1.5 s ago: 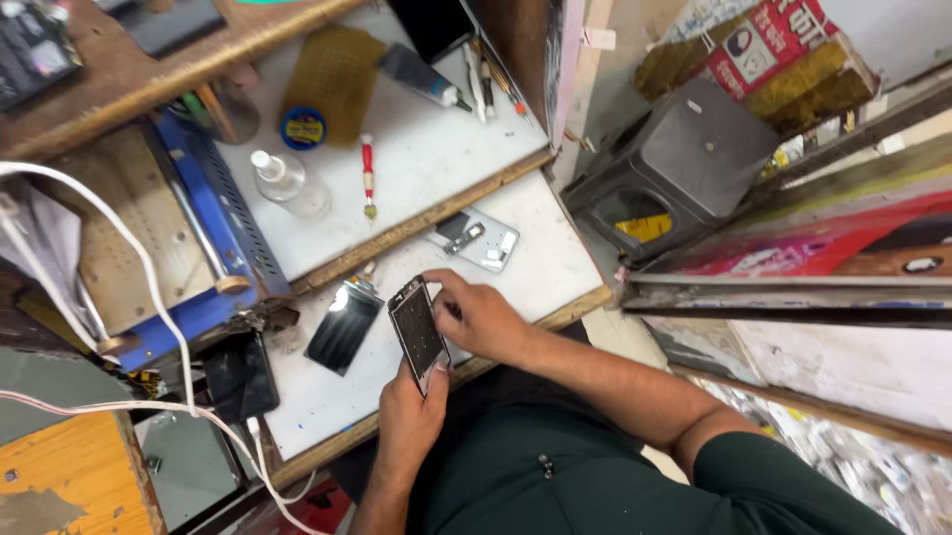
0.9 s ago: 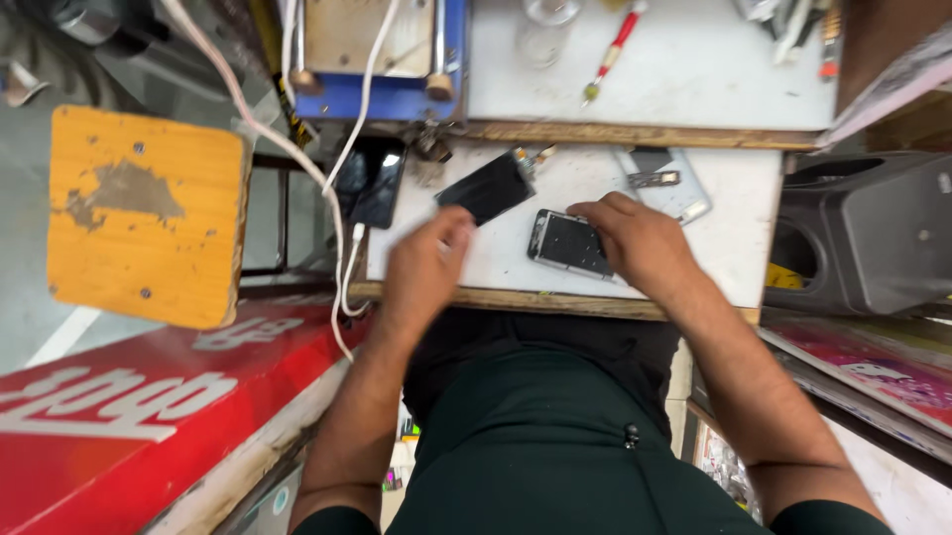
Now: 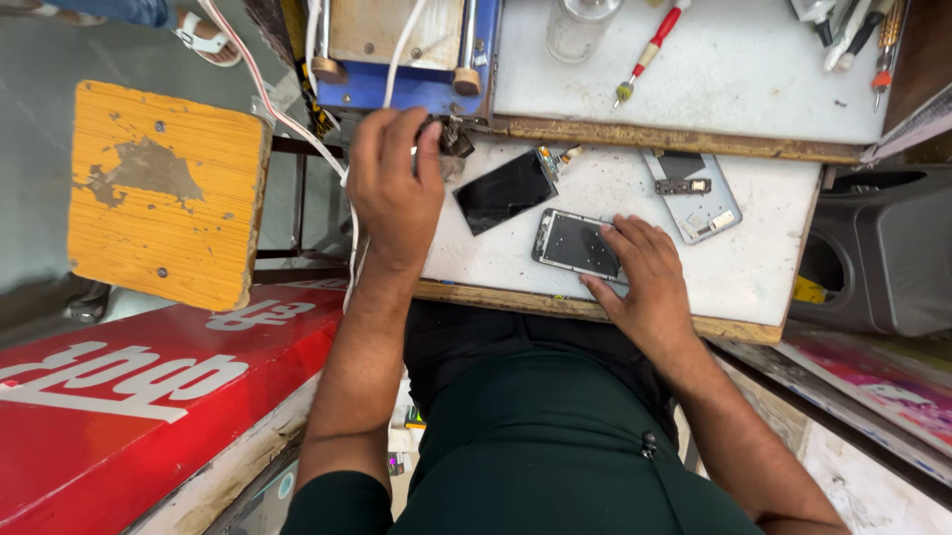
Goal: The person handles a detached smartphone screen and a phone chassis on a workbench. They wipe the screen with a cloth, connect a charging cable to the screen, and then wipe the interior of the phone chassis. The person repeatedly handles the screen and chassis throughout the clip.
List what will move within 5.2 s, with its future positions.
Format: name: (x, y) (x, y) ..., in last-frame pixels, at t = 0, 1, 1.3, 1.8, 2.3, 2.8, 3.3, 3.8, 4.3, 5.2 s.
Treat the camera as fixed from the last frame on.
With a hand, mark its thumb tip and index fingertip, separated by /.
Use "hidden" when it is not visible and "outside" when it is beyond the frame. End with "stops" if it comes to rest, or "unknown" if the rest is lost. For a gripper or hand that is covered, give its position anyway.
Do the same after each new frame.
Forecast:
left hand: (446, 125)/(426, 110) (519, 218)/(515, 206) (587, 264)/(582, 254) (591, 276)/(588, 264) (572, 247)/(573, 236) (631, 261)/(626, 257) (626, 263)/(629, 253) (625, 263)/(626, 253) (628, 265)/(629, 265) (632, 268)/(628, 262)
right hand: (584, 281)/(603, 228) (585, 271)/(603, 220) (598, 277)/(603, 257) (604, 268)/(605, 261) (610, 302)/(650, 233) (613, 303)/(657, 232) (609, 304)/(661, 232) (612, 308)/(661, 233) (627, 289)/(651, 245) (725, 247)/(728, 250)

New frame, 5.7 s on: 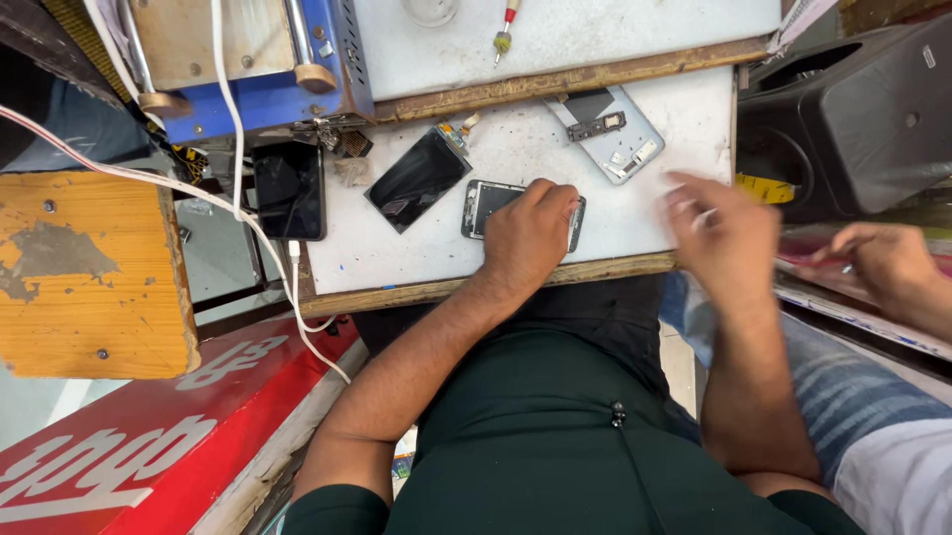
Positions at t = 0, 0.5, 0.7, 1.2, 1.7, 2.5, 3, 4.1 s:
phone chassis with silver frame: (521, 214) (519, 215) (519, 214) (521, 213) (522, 216) (527, 210) (529, 208) (587, 173)
detached black phone screen: (418, 180) (418, 180) (418, 180) (418, 180) (418, 180) (418, 180) (418, 180) (460, 214)
left hand: (575, 205)/(573, 197) (569, 219)/(579, 204) (565, 217)/(578, 196) (566, 226)/(579, 204) (564, 245)/(577, 226) (513, 210)/(515, 195) (307, 125)/(291, 131) (460, 251)/(444, 199)
right hand: (665, 196)/(665, 171) (573, 260)/(589, 197) (573, 260)/(588, 198) (574, 259)/(589, 196) (572, 259)/(589, 197) (571, 252)/(583, 187) (586, 220)/(586, 190) (602, 220)/(615, 161)

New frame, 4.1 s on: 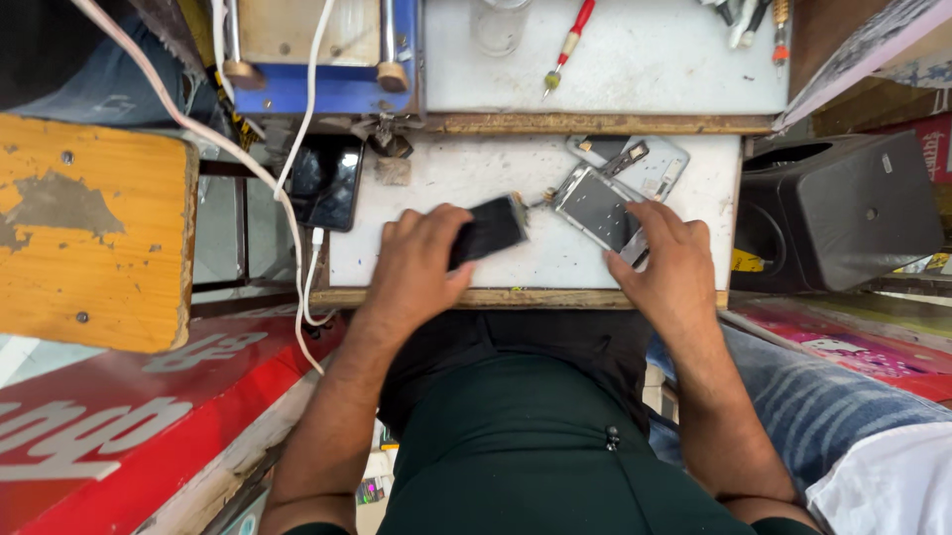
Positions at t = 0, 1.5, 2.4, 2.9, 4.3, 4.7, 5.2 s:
detached black phone screen: (482, 230) (502, 244) stops
small grey wiping cloth: (393, 171) (475, 231) hidden hidden (466, 215) (478, 240) (460, 212)
left hand: (472, 268)/(466, 215) (496, 243)/(493, 234) (510, 252)/(514, 222) (512, 249)/(517, 223) (473, 240)/(480, 213) (467, 249)/(477, 222) (455, 229)/(462, 211)
right hand: (610, 257)/(629, 205) (553, 262)/(557, 243) (562, 254)/(563, 246) (561, 253)/(562, 245) (560, 255)/(559, 245) (520, 284)/(515, 256) (520, 285)/(513, 257)

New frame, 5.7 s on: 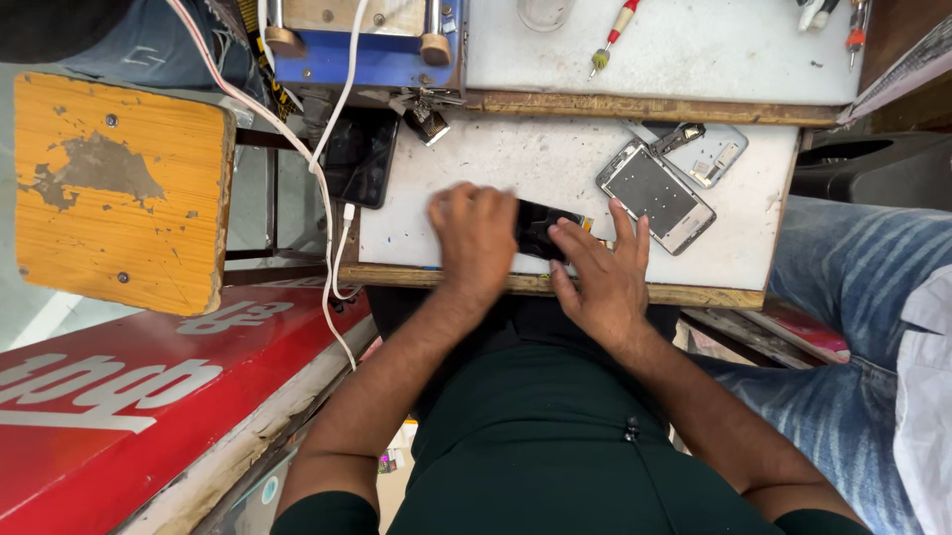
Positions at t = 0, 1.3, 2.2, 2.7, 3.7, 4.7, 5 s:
detached black phone screen: (538, 230) (534, 225) (528, 225) (550, 216) (598, 228) (569, 251) (604, 232)
small grey wiping cloth: hidden hidden (449, 222) (465, 227) (560, 240) (553, 215) (566, 253)
left hand: (513, 224)/(521, 203) (528, 271)/(532, 262) (439, 228)/(440, 219) (455, 222)/(463, 214) (559, 237)/(555, 247) (546, 218)/(543, 224) (564, 243)/(558, 249)
right hand: (562, 266)/(558, 235) (579, 262)/(560, 251) (542, 257)/(541, 208) (554, 212)/(550, 191) (596, 201)/(595, 190) (570, 222)/(579, 200) (599, 206)/(604, 197)

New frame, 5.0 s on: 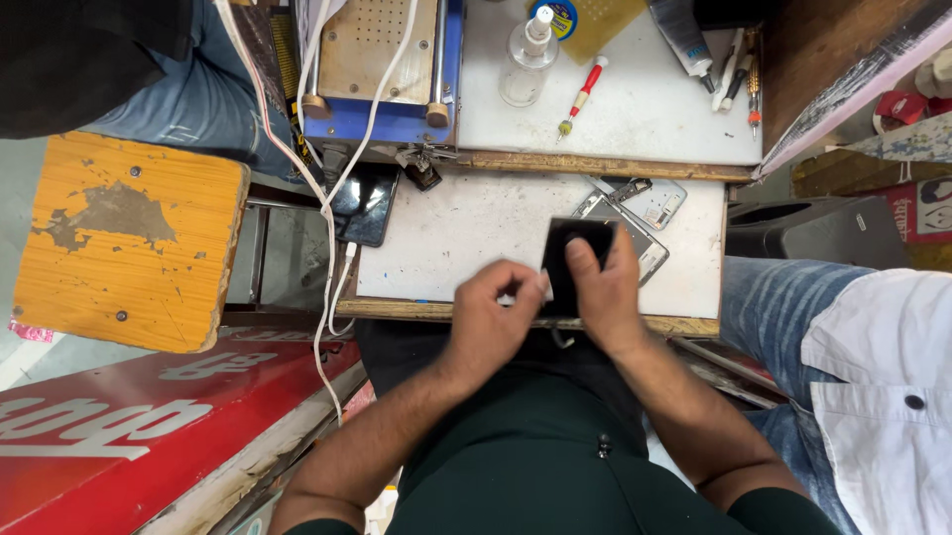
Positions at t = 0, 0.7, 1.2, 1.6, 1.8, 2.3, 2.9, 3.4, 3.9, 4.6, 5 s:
detached black phone screen: (576, 269) (563, 281) (588, 270) (587, 277) (606, 266) (594, 280) (573, 288) (583, 285) (570, 281) (603, 272) (615, 262)
small grey wiping cloth: (544, 284) (545, 250) (536, 292) (556, 254) (565, 293) (562, 262) (553, 250) (557, 263) (558, 243) (561, 312) (566, 319)
left hand: (542, 275)/(538, 281) (539, 240)/(537, 247) (532, 281)/(535, 285) (557, 256)/(557, 257) (564, 292)/(565, 294) (560, 262)/(559, 260) (548, 248)/(550, 247) (556, 259)/(555, 260) (550, 251)/(547, 252) (559, 298)/(558, 299) (561, 308)/(558, 309)
right hand: (570, 246)/(574, 240) (561, 257)/(564, 243) (590, 243)/(588, 233) (589, 248)/(595, 234) (609, 235)/(611, 229) (596, 250)/(597, 235) (581, 262)/(583, 248) (591, 256)/(594, 242) (577, 259)/(579, 246) (610, 244)/(613, 232) (623, 234)/(622, 216)

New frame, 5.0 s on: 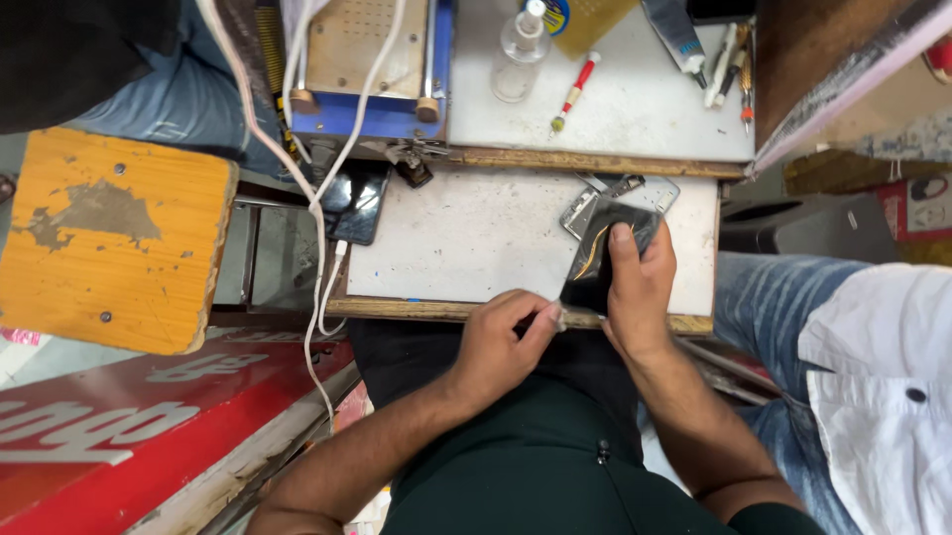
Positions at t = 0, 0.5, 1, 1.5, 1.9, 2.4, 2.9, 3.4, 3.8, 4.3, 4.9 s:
detached black phone screen: (607, 259) (581, 275) (568, 283) (561, 285) (553, 279) (535, 290) (535, 288) (564, 281) (528, 299) (527, 298) (558, 285)
small grey wiping cloth: (558, 317) (517, 279) (530, 277) (513, 247) (518, 264) (509, 268) (512, 261) (530, 292) (509, 259) (504, 262) (533, 266)
left hand: (553, 306)/(550, 307) (510, 270)/(520, 278) (524, 280)/(537, 273) (501, 250)/(507, 244) (512, 256)/(520, 254) (510, 261)/(510, 263) (513, 250)/(511, 258) (529, 279)/(521, 290) (506, 252)/(501, 263) (503, 255)/(498, 267) (531, 259)/(523, 268)
right hand: (615, 231)/(614, 213) (588, 245)/(585, 229) (571, 255)/(568, 249) (561, 261)/(560, 254) (553, 257)/(557, 250) (532, 269)/(541, 265) (530, 273)/(543, 275) (562, 263)/(569, 261) (522, 284)/(535, 286) (519, 279)/(531, 276) (558, 259)/(566, 247)

